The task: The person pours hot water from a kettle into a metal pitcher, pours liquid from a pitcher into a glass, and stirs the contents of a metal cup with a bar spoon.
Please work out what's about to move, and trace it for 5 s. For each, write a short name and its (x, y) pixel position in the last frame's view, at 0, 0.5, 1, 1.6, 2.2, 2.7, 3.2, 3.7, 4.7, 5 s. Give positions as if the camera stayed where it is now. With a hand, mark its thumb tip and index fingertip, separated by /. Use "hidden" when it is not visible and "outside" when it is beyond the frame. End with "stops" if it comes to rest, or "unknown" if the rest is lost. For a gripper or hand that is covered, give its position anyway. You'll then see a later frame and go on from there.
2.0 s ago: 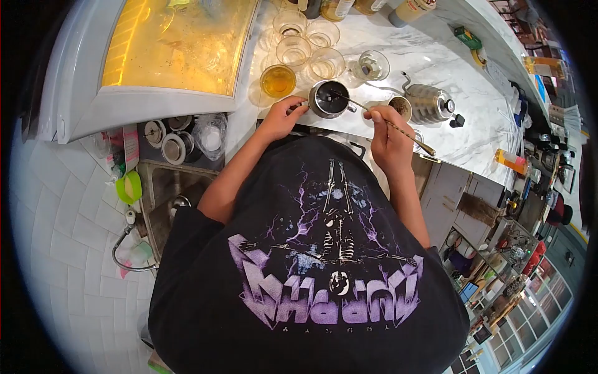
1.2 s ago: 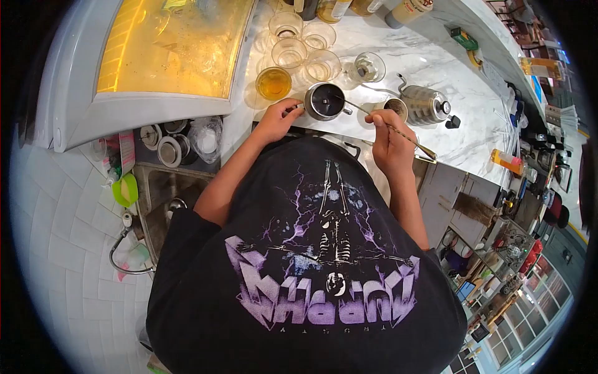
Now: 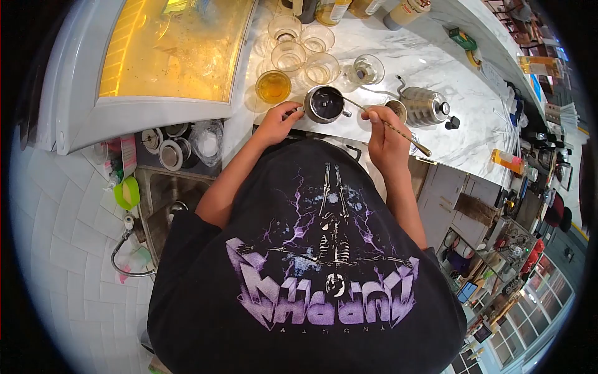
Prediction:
long twisted metal bar spoon: (382, 122) (381, 124) (382, 125) (378, 126) (379, 116) (383, 116) (384, 113) (388, 110) (381, 107) (387, 110)
right hand: (372, 112)/(369, 115) (367, 119)/(369, 117) (369, 120)/(371, 119) (369, 119)/(365, 121) (366, 113)/(367, 114) (371, 109)/(368, 111) (373, 111)/(373, 111) (380, 110)/(381, 109) (372, 108)/(374, 107) (375, 112)/(379, 110)

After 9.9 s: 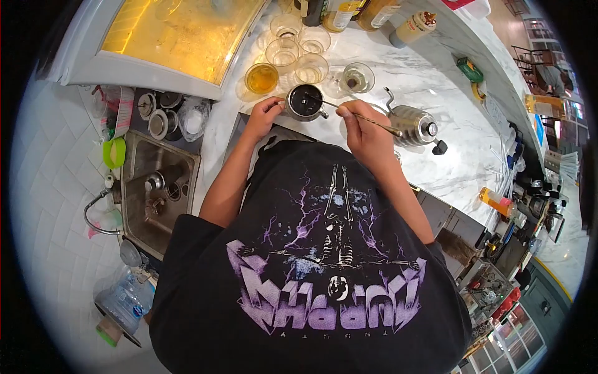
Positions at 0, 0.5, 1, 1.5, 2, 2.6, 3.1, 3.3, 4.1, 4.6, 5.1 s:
long twisted metal bar spoon: (354, 114) (355, 112) (355, 111) (348, 120) (342, 132) (336, 137) (336, 134) (339, 137) (331, 123) (344, 124) (337, 124)
right hand: (340, 112)/(345, 111) (340, 108)/(345, 108) (345, 108)/(344, 110) (337, 114)/(342, 115) (334, 130)/(338, 127) (326, 135)/(327, 130) (325, 132)/(327, 128) (330, 136)/(332, 131) (312, 115)/(319, 115) (327, 114)/(335, 116) (320, 114)/(325, 119)

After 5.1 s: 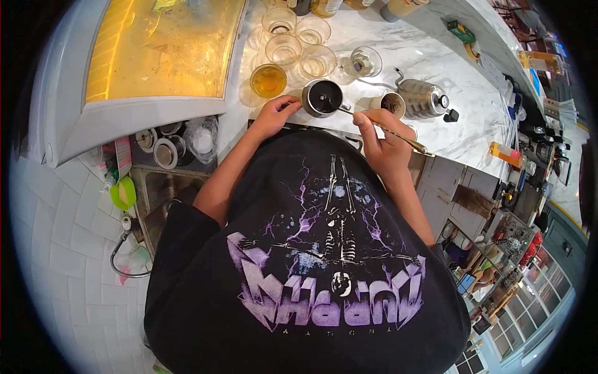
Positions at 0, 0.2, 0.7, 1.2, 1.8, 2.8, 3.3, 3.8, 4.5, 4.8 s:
long twisted metal bar spoon: (376, 123) (386, 126) (373, 116) (377, 125) (371, 121) (378, 121) (373, 117) (374, 112) stops
right hand: (358, 116)/(362, 119) (367, 118)/(372, 120) (353, 111)/(357, 108) (368, 121)/(371, 118) (358, 119)/(361, 114) (363, 115)/(366, 113) (358, 113)/(361, 111) (361, 109)/(362, 108) stops

